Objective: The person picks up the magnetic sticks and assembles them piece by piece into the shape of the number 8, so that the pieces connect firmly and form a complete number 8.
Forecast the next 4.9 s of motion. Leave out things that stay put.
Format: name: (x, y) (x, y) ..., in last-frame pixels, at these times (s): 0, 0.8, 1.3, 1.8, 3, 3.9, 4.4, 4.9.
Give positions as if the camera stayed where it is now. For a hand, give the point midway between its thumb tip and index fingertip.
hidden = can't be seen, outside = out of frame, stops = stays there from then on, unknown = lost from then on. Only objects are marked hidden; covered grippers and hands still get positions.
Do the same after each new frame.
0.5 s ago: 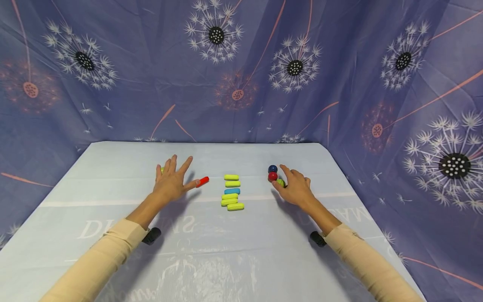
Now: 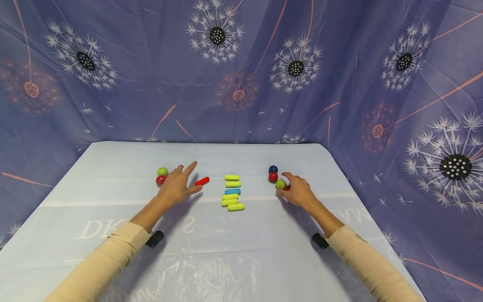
red magnetic stick: (202, 182) (202, 182) (202, 182) (203, 181) (212, 169) (223, 168) stops
red magnetic ball: (288, 188) (288, 188) (289, 190) (288, 193) (245, 170) (236, 166) stops
left hand: (197, 176) (196, 184) (197, 184) (198, 183) (206, 171) (219, 167) stops
right hand: (281, 183) (289, 191) (289, 193) (289, 197) (243, 171) (234, 167) stops

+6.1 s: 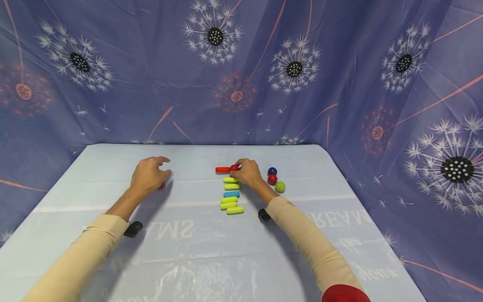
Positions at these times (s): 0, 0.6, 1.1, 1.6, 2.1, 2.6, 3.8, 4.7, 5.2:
lime green magnetic ball: (160, 175) (160, 175) (164, 173) (166, 170) (186, 167) (203, 171) (212, 170) stops
left hand: (166, 166) (161, 171) (161, 172) (165, 168) (185, 165) (202, 170) (211, 168) stops

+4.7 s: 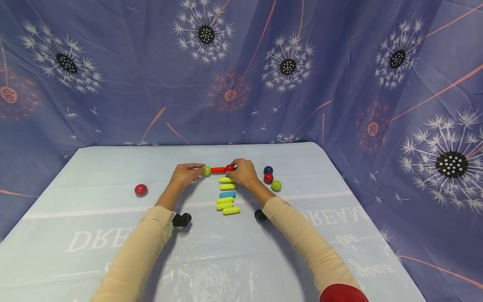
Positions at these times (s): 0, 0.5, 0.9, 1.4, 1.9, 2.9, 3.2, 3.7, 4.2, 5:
lime green magnetic stick: (226, 180) (226, 180) (226, 180) (226, 180) (226, 180) (224, 181) (223, 180) (223, 179) (222, 178) (215, 176)
right hand: (228, 170) (227, 170) (228, 169) (228, 168) (222, 174) (224, 180) (223, 180) (222, 180) (220, 179) (213, 175)

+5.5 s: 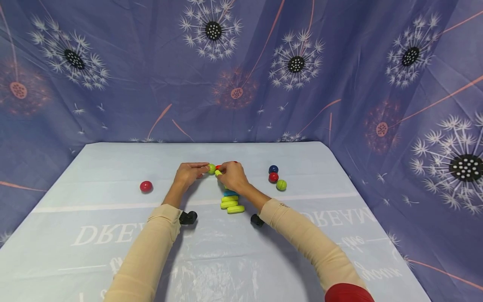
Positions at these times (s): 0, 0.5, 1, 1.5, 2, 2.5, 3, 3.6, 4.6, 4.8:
lime green magnetic stick: (219, 174) (219, 173) (219, 171) (219, 173) (219, 173) (215, 173) (213, 174) (211, 176) stops
right hand: (217, 173) (218, 172) (218, 171) (218, 172) (217, 173) (214, 174) (212, 175) (209, 178) (208, 182) (209, 182)

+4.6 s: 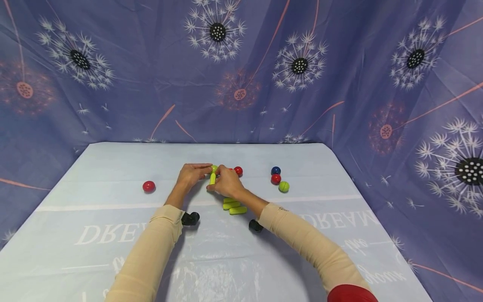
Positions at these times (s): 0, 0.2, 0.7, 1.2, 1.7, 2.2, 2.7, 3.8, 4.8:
right hand: (210, 182) (211, 183) (212, 183) (212, 182) (212, 182) (217, 168) (219, 164) (213, 169) (213, 169)

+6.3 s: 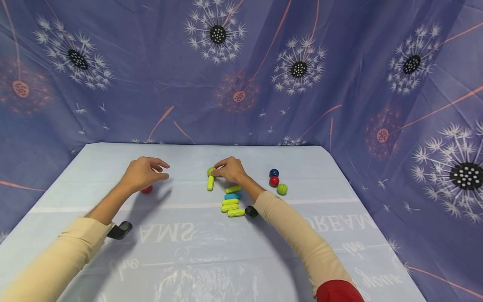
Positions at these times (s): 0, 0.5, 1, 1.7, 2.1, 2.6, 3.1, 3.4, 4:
red magnetic ball: (146, 190) (146, 190) (146, 190) (146, 188) (147, 189) (147, 188) (149, 188) (150, 188) (171, 187)
left hand: (167, 173) (150, 181) (145, 187) (142, 190) (144, 189) (146, 189) (147, 188) (150, 188) (171, 188)

